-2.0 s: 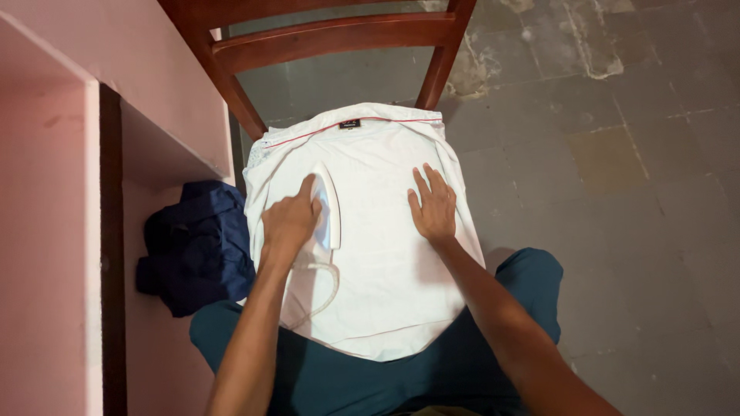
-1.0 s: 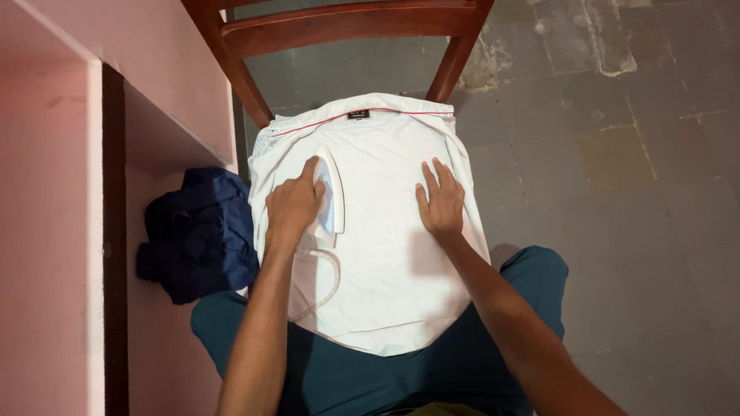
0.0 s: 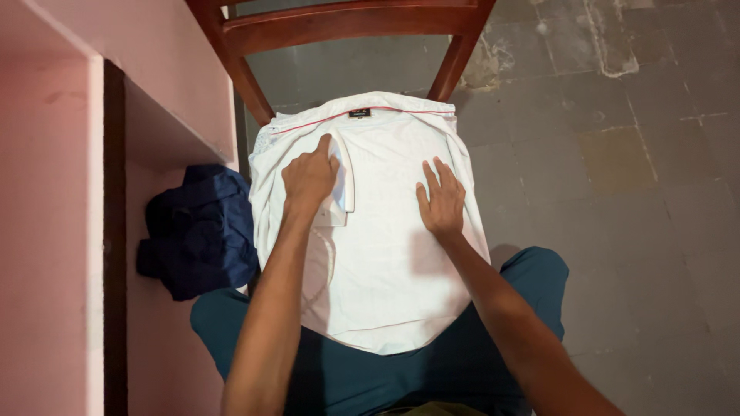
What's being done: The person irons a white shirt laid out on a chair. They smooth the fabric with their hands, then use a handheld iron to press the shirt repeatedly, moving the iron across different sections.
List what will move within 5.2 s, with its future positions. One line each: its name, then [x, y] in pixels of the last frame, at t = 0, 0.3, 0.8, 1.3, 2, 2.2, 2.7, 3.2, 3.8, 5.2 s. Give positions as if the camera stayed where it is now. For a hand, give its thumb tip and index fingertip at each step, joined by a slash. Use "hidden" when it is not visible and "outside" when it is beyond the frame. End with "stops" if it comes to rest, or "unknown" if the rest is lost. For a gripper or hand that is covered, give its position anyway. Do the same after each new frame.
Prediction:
white and blue corded iron: [333, 177] [339, 193] [343, 171] [348, 189] [348, 190] [348, 185] [336, 185] [325, 174] [328, 189] [322, 209]
left hand: [333, 159]/[326, 135] [343, 179]/[334, 154] [346, 150]/[338, 128] [354, 172]/[345, 148] [351, 175]/[344, 151] [352, 169]/[344, 146] [337, 171]/[326, 146] [323, 157]/[314, 134] [326, 174]/[316, 150] [323, 193]/[311, 169]
right hand: [420, 187]/[426, 165] [419, 188]/[426, 165] [420, 185]/[428, 165] [419, 184]/[426, 165] [419, 184]/[426, 164] [420, 183]/[427, 164] [420, 184]/[427, 165] [421, 185]/[428, 166] [420, 182]/[426, 159] [419, 206]/[432, 183]

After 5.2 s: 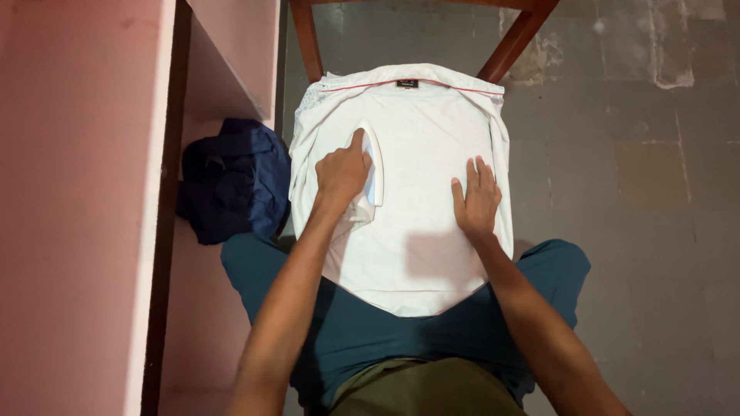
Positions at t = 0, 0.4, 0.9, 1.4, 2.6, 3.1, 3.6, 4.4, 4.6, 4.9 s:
white and blue corded iron: [362, 171] [362, 153] [365, 160] [369, 167] [347, 139] [357, 156] [363, 143] [374, 127] [379, 134] [397, 161]
left hand: [365, 155]/[357, 130] [366, 137]/[358, 112] [369, 142]/[361, 117] [373, 153]/[365, 127] [344, 122]/[337, 100] [356, 140]/[351, 116] [363, 126]/[356, 102] [377, 106]/[369, 85] [382, 117]/[372, 91] [419, 139]/[391, 115]

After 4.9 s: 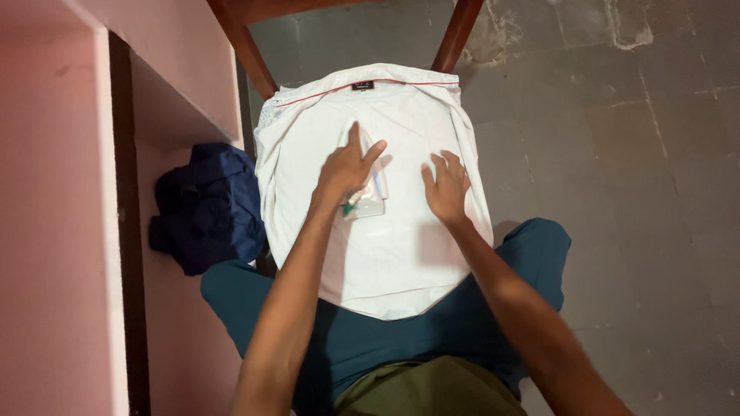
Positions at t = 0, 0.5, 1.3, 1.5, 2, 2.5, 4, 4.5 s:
white and blue corded iron: [364, 168] [365, 170] [392, 164] [396, 167] [407, 157] [414, 146] [437, 134] [445, 135]
left hand: [382, 143]/[353, 122] [326, 181]/[304, 159] stops
right hand: [424, 168]/[433, 156] [358, 172]/[367, 132] [394, 158]/[396, 124] [399, 163]/[403, 129] [412, 151]/[417, 117] [417, 137]/[422, 106] [444, 120]/[456, 94] [456, 123]/[461, 97]

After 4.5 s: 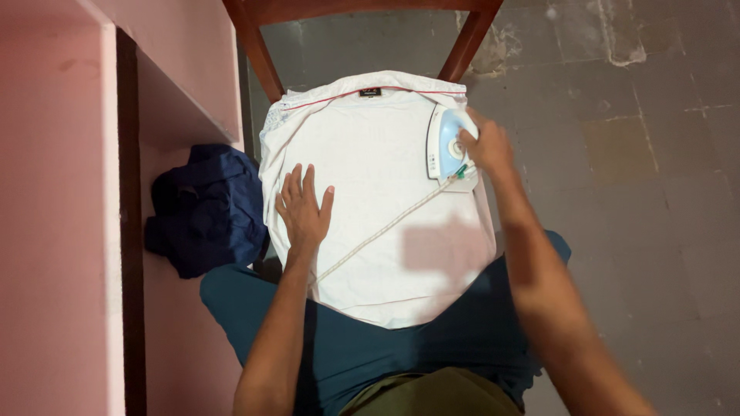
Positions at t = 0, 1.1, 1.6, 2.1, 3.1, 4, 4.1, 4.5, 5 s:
white and blue corded iron: [450, 146] [427, 172] [417, 150] [420, 177] [403, 141] [397, 148] [404, 155] [431, 149] [440, 154]
right hand: [462, 134]/[466, 109] [432, 164]/[440, 135] [420, 137]/[427, 111] [425, 169]/[432, 140] [405, 127]/[406, 99] [398, 135]/[400, 106] [408, 144]/[410, 115] [436, 140]/[444, 112] [447, 143]/[457, 118]

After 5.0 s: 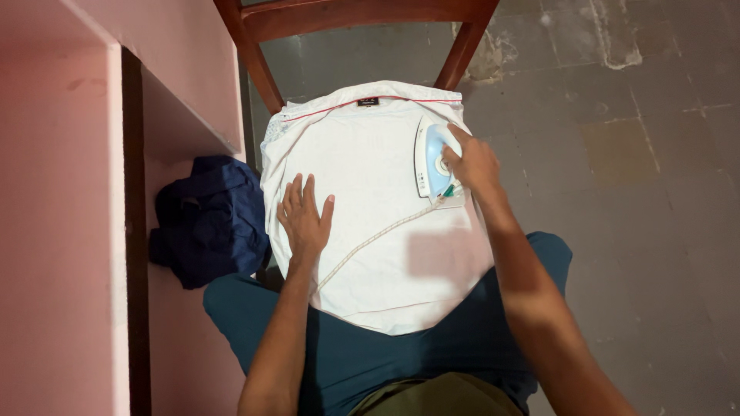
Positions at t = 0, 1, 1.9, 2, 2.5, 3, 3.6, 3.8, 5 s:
left hand: [332, 200]/[310, 178] [302, 246]/[300, 234] [283, 214]/[277, 203] [280, 215]/[275, 206] [244, 243]/[230, 244] [359, 307]/[348, 301] [334, 235]/[323, 227] [338, 230]/[322, 227] [333, 208]/[317, 196]

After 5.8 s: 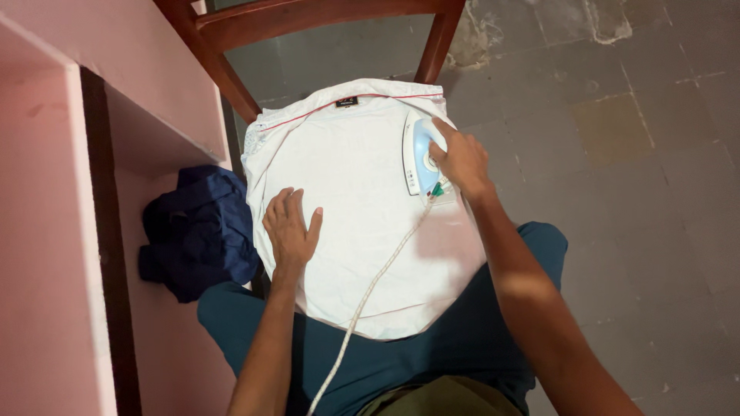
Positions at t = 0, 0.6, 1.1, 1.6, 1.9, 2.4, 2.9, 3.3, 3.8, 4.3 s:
white and blue corded iron: [425, 156] [420, 149] [420, 154] [416, 171] [411, 145] [403, 178] [395, 165] [387, 170] [385, 179] [374, 163]
right hand: [432, 148]/[438, 119] [426, 139]/[431, 111] [425, 145]/[431, 117] [421, 162]/[423, 134] [415, 133]/[418, 106] [407, 171]/[410, 142] [397, 153]/[399, 125] [387, 155]/[389, 127] [384, 168]/[387, 138] [370, 147]/[376, 119]

